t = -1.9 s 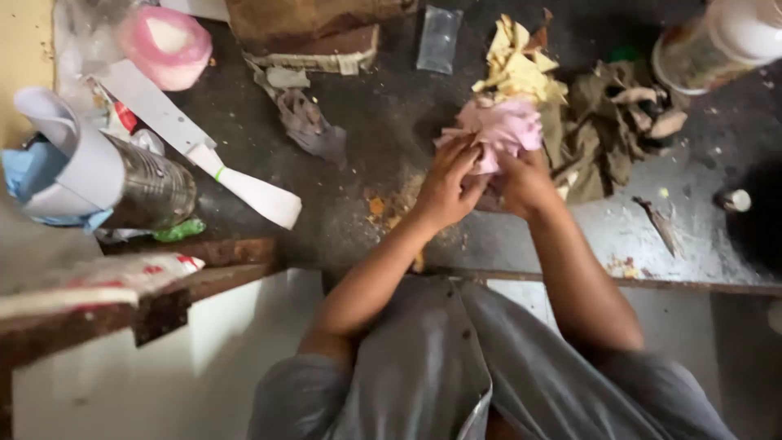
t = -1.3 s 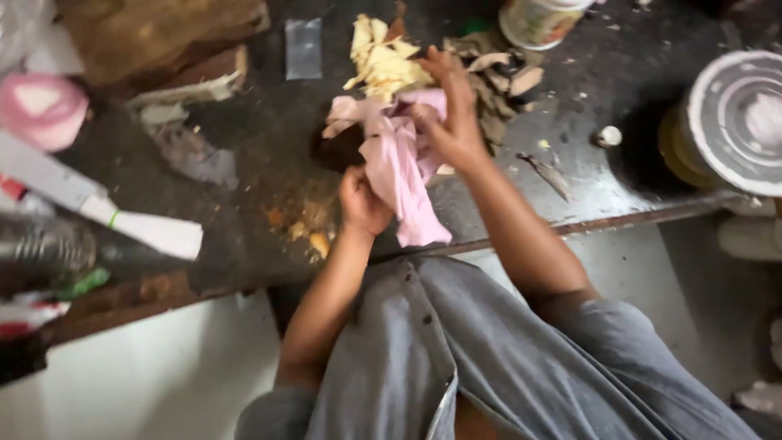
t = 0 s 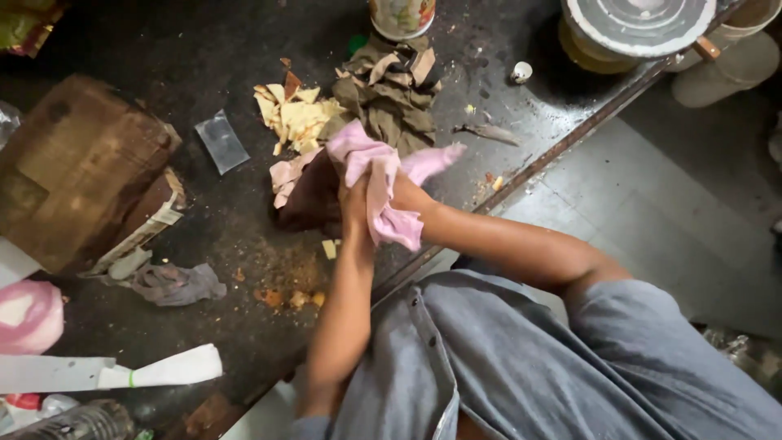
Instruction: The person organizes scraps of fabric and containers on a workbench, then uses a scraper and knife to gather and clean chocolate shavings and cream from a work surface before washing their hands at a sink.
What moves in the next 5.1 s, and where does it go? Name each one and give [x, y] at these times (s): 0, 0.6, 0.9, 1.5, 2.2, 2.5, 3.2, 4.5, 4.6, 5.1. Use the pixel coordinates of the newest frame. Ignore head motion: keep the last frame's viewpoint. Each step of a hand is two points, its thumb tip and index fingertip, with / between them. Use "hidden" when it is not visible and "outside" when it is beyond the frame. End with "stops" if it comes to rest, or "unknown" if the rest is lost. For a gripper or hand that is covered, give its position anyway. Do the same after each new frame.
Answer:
pink cloth: [381, 183] [342, 176] [327, 208] stops
bundle of olive and brown fabric scraps: [389, 100] [389, 100] [373, 102] [339, 127] [326, 155] stops
white plastic jar: [402, 16] [402, 16] [402, 16] outside outside outside [443, 70] stops
left hand: [370, 166]/[376, 159] [416, 156]/[369, 151] [460, 89]/[428, 70] [396, 130]/[390, 117] [370, 3]/[364, 4] [375, 10]/[379, 14] [424, 110]/[415, 105] [472, 187]/[460, 151] [503, 179]/[495, 143] [649, 139]/[638, 117]
right hand: [378, 212]/[361, 187] [491, 86]/[479, 59] outside outside outside outside [477, 72]/[462, 60] [551, 228]/[515, 176] [567, 235]/[544, 164] [701, 169]/[729, 97]

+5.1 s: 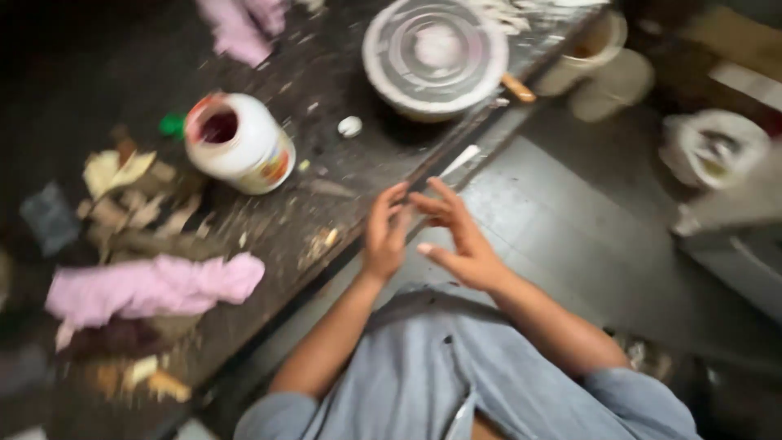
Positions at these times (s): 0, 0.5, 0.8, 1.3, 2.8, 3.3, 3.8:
left hand: [404, 212]/[401, 188] [370, 210]/[351, 185] [281, 252]/[266, 240] [255, 249]/[255, 232] [352, 66]/[346, 63] [358, 73]/[349, 71] [355, 65]/[346, 65]
right hand: [423, 249]/[434, 181] [411, 228]/[388, 188] [319, 257]/[290, 225] [275, 259]/[266, 222] outside unknown

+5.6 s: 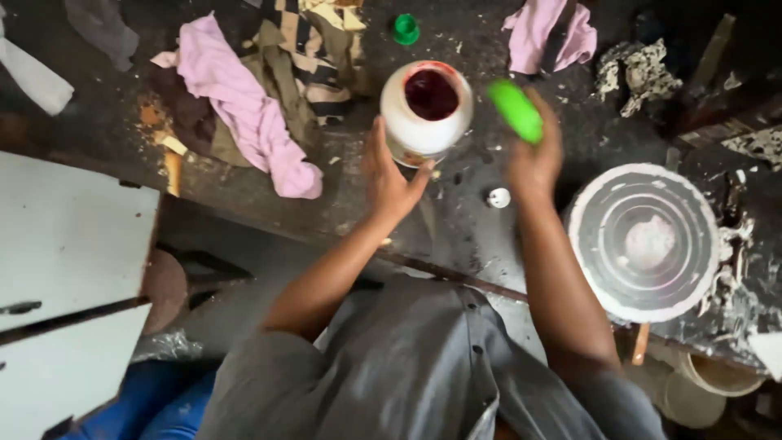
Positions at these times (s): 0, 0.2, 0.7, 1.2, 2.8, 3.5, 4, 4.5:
white plastic jar: [425, 114] [416, 102] [418, 100] [424, 113] [419, 127] [425, 114] [429, 115] [431, 111]
green jar lid with handle: [516, 110] [448, 81] [435, 79] hidden [437, 83] [440, 93] [443, 94] [435, 86]
left hand: [427, 159]/[378, 120] [411, 149]/[374, 91] [419, 137]/[387, 84] [420, 139]/[388, 88] [405, 190]/[362, 137] [427, 151]/[400, 66] [428, 150]/[407, 58] [426, 147]/[408, 59]
right hand: [520, 142]/[530, 99] [421, 145]/[445, 82] [408, 108]/[420, 52] unknown

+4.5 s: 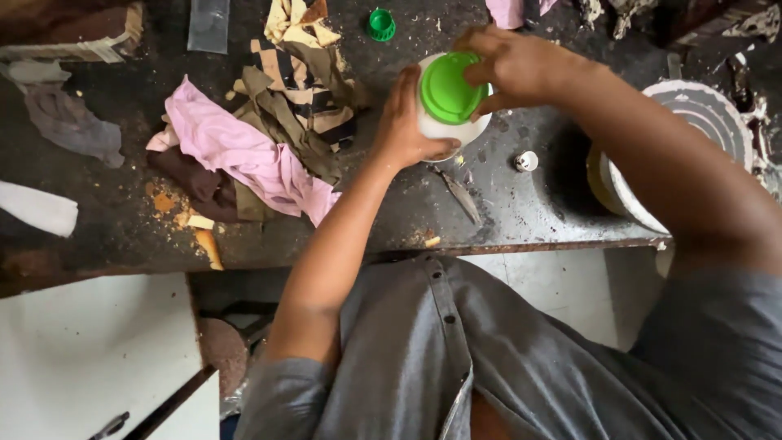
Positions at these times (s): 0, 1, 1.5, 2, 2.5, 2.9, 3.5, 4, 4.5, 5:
white plastic jar: [452, 110] [444, 148] [387, 236] [232, 428] outside outside outside outside outside outside
green jar lid with handle: [453, 87] [458, 123] [396, 217] [228, 413] outside outside outside outside outside outside
white cabinet door: [189, 416] [189, 416] [189, 416] outside outside outside outside outside outside outside
left hand: [455, 145]/[412, 67] [407, 201]/[372, 160] [276, 300]/[243, 309] outside outside outside outside outside outside/[160, 423] outside
right hand: [482, 112]/[467, 83] [448, 125]/[461, 105] [388, 223]/[403, 202] [233, 430]/[227, 410] outside outside outside outside outside [140, 282]/[115, 270]

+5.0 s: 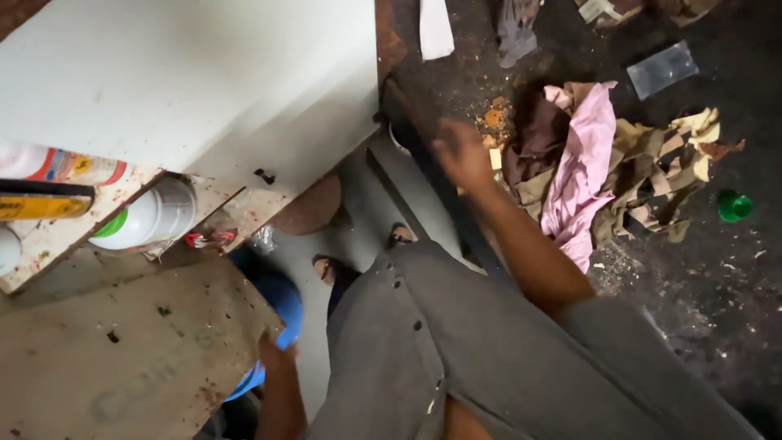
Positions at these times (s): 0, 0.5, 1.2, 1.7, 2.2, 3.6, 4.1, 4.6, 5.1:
pink cloth: [582, 171] [582, 171] [582, 171] [582, 171] [582, 171] [582, 171] [582, 171] [590, 168] [720, 252]
white cabinet door: [128, 348] [88, 375] [208, 217] stops
white piping bags with green band: [435, 27] [435, 27] outside outside hidden hidden hidden hidden hidden
left hand: [293, 302]/[284, 304] [278, 303]/[266, 302] [339, 193]/[328, 175] [362, 137]/[355, 114] [377, 121]/[371, 99] [348, 128]/[346, 113] [399, 85]/[396, 64] [441, 171]/[443, 165] [541, 196]/[544, 145]
right hand: [436, 146]/[440, 124] [405, 154]/[409, 133] [417, 38]/[437, 20] outside unknown

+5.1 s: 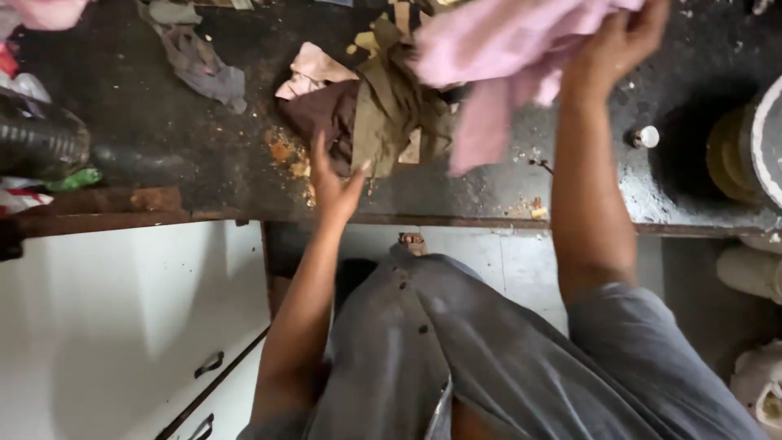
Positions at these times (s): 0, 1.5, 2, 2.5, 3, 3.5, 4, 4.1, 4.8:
pink cloth: [513, 55] [526, 96] stops
pink cloth: hidden outside outside [561, 1] [531, 18] stops
bundle of olive and brown fabric scraps: [379, 110] [382, 88] [311, 111] [442, 111] [376, 165] [397, 355] [377, 262] [376, 264] hidden
left hand: [365, 165]/[320, 134] [369, 108]/[328, 81] [294, 78]/[255, 37] [430, 73]/[399, 13] [345, 232]/[343, 199] [426, 366]/[408, 377] outside outside [463, 310]/[454, 280]

